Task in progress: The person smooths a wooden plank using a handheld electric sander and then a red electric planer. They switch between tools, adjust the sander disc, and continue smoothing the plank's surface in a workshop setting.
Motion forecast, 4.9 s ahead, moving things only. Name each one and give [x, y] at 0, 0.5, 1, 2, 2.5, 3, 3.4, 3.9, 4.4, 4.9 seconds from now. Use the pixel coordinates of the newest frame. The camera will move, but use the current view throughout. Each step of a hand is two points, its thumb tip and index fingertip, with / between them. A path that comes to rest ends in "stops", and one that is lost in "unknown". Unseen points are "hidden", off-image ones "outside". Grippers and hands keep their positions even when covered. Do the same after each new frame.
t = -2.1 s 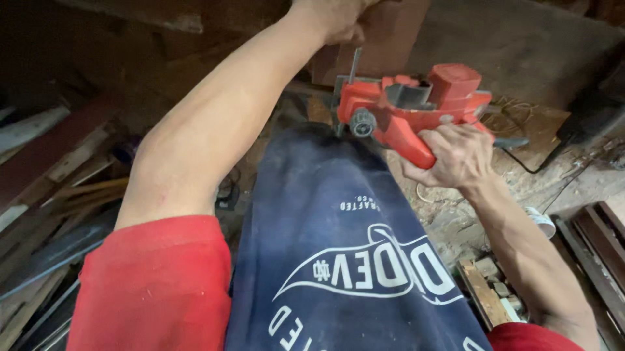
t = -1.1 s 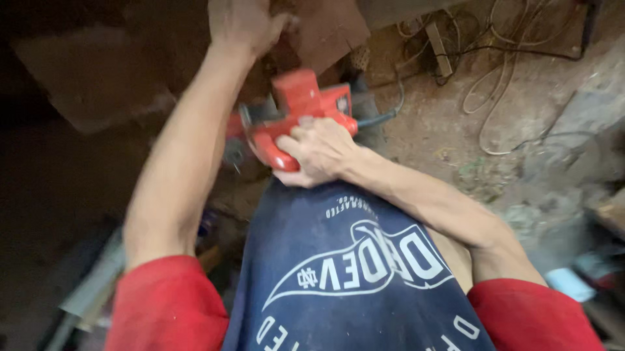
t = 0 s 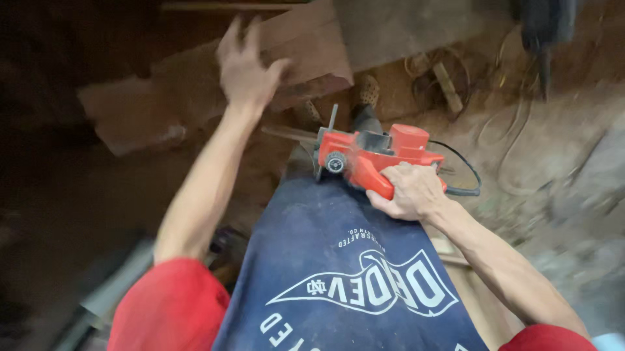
red electric planer: [379, 159] [363, 112] [333, 114] [384, 158] [388, 160] [391, 124] [349, 118] [361, 173] [457, 165] [474, 135]
square reddish wooden plank: [301, 47] [328, 68] [336, 60] [345, 62] [349, 67] [350, 64] [350, 62] [363, 60] [383, 0] [383, 0]
left hand: [289, 65]/[260, 27] [314, 78]/[315, 40] [323, 75]/[321, 44] [332, 59]/[344, 19] [340, 63]/[350, 27] unknown
right hand: [371, 192]/[384, 179] [391, 147]/[400, 128] [346, 153]/[358, 138] [393, 192]/[405, 177] [391, 199]/[403, 181] [405, 166]/[415, 145] [348, 156]/[361, 142] [347, 209]/[360, 190] [435, 176]/[445, 168] [463, 135]/[469, 135]

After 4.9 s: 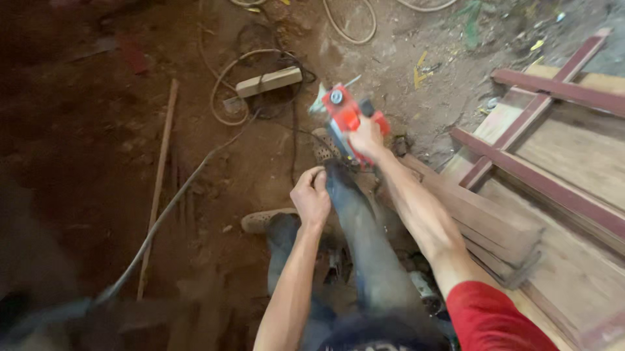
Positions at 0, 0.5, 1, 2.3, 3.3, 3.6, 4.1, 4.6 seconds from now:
red electric planer: [352, 122] [361, 67] [249, 277] hidden hidden hidden hidden hidden
grey and red handheld sander: [97, 297] [97, 297] [97, 297] [78, 292] [135, 274] [134, 267] [135, 276] [139, 271]
round sanding disc pad: hidden hidden outside outside [97, 264] [94, 258] [89, 273] [94, 267]
left hand: [322, 171]/[321, 167] [293, 189]/[294, 190] [136, 291]/[154, 272] outside/[146, 320] [119, 281]/[86, 293] [122, 280]/[89, 289] [125, 280]/[97, 283] [119, 284]/[88, 290]
right hand: [343, 133]/[352, 116] [346, 91]/[363, 80] [76, 199]/[50, 169] outside/[63, 325] [131, 321]/[112, 289] [136, 312]/[114, 284] [134, 320]/[114, 291] [135, 312]/[115, 287]

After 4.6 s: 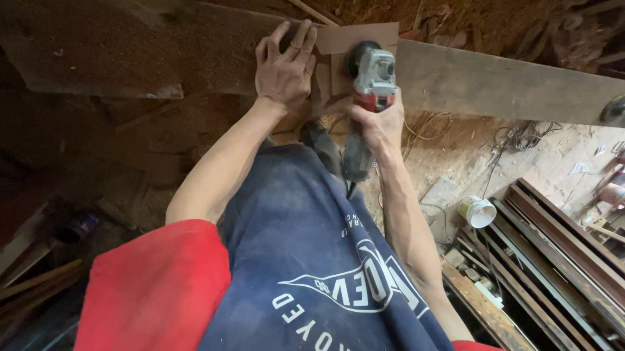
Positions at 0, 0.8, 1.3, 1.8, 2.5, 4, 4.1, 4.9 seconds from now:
grey and red handheld sander: [371, 105] [370, 121] [366, 116] [361, 111] [380, 123] [434, 148] [436, 149] [423, 131]
round sanding disc pad: [364, 59] [364, 77] [359, 71] [354, 64] [376, 79] [490, 109] [490, 109] [473, 80]
maroon sanding disc pad with yellow rim: [615, 110] [615, 110] [615, 110] [615, 110] [615, 110] [615, 110] outside [516, 103]
left hand: [310, 57]/[314, 28] [309, 58]/[314, 29] [311, 59]/[314, 30] [312, 58]/[315, 30] [313, 59]/[315, 31] [423, 132]/[420, 103] [424, 131]/[419, 100] [410, 122]/[401, 71]
right hand: [349, 110]/[370, 92] [345, 125]/[369, 105] [346, 123]/[369, 100] [342, 118]/[367, 93] [359, 122]/[384, 104] [552, 131]/[589, 139] [574, 120]/[624, 135] [476, 93]/[468, 82]

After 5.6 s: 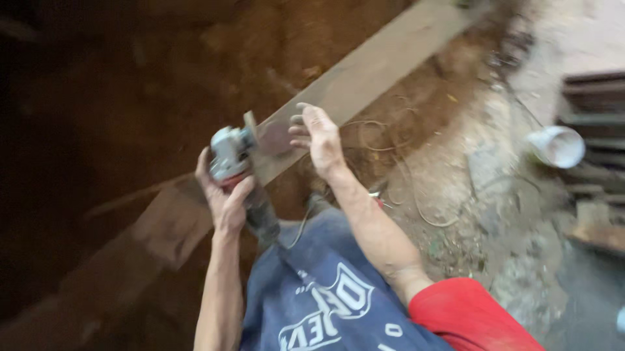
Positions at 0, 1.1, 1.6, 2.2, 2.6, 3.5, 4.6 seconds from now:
grey and red handheld sander: [242, 183] [228, 189] [230, 188] [228, 189] [227, 193] [234, 192] [267, 170]
round sanding disc pad: [250, 130] [220, 137] [211, 140] [208, 133] [211, 137] [234, 137] [284, 120]
left hand: [252, 178]/[207, 147] [243, 179]/[190, 165] [241, 176]/[189, 171] [239, 179]/[182, 164] [236, 184]/[184, 160] [246, 185]/[202, 156] [277, 165]/[250, 127]
right hand: [311, 114]/[299, 110] [282, 157]/[278, 153] [267, 195]/[257, 175] [252, 224]/[248, 185] [265, 178]/[260, 162] [262, 129]/[257, 125] [308, 171]/[310, 145]

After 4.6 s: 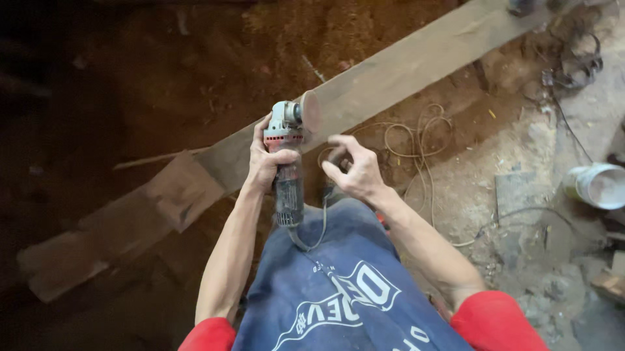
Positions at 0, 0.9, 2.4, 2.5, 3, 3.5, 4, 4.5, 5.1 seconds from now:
grey and red handheld sander: [285, 159] [330, 156] [344, 142] [343, 140] [342, 142] [344, 143] [288, 158] [268, 177] [274, 174]
round sanding disc pad: [309, 111] [381, 112] [386, 98] [385, 98] [382, 98] [372, 112] [391, 96] stops
maroon sanding disc pad with yellow rim: [279, 139] [279, 139] [279, 139] [279, 139] [279, 139] [279, 139] [279, 139] [270, 131] [267, 122]
left hand: [295, 155]/[274, 114] [337, 148]/[339, 107] [358, 136]/[343, 99] [359, 136]/[343, 99] [358, 136]/[340, 101] [359, 138]/[341, 102] [300, 150]/[262, 122] [279, 169]/[236, 149] [283, 164]/[241, 141]
right hand: [324, 165]/[331, 139] [373, 136]/[387, 97] [384, 113]/[386, 111] [385, 111]/[388, 106] [379, 118]/[383, 101] [374, 120]/[379, 110] [327, 137]/[333, 113] [290, 131]/[280, 128] [288, 124]/[280, 109]

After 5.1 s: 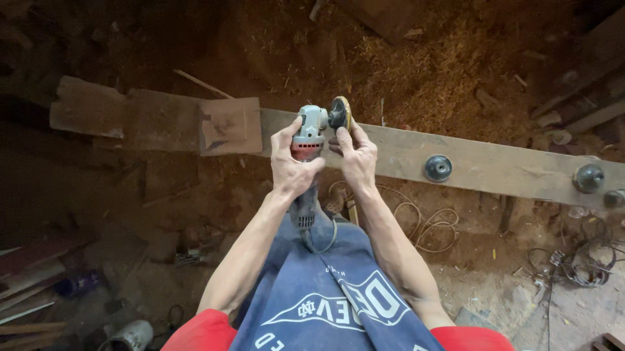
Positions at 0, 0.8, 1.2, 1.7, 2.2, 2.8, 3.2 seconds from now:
grey and red handheld sander: [307, 164] [308, 169] [308, 172] [348, 173] [366, 165] [351, 165] [322, 159]
maroon sanding disc pad with yellow rim: [588, 178] [588, 178] [588, 178] [588, 178] [514, 145] [394, 128] [365, 120]
left hand: [319, 161]/[299, 120] [321, 170]/[302, 125] [322, 170]/[302, 129] [360, 170]/[352, 127] [381, 166]/[366, 124] [368, 167]/[351, 121] [338, 162]/[322, 114]
right hand: [344, 132]/[344, 116] [357, 146]/[353, 149] [365, 175]/[362, 179] [547, 166]/[576, 168] [524, 152]/[508, 137] [400, 127]/[398, 117] [376, 122]/[370, 110]

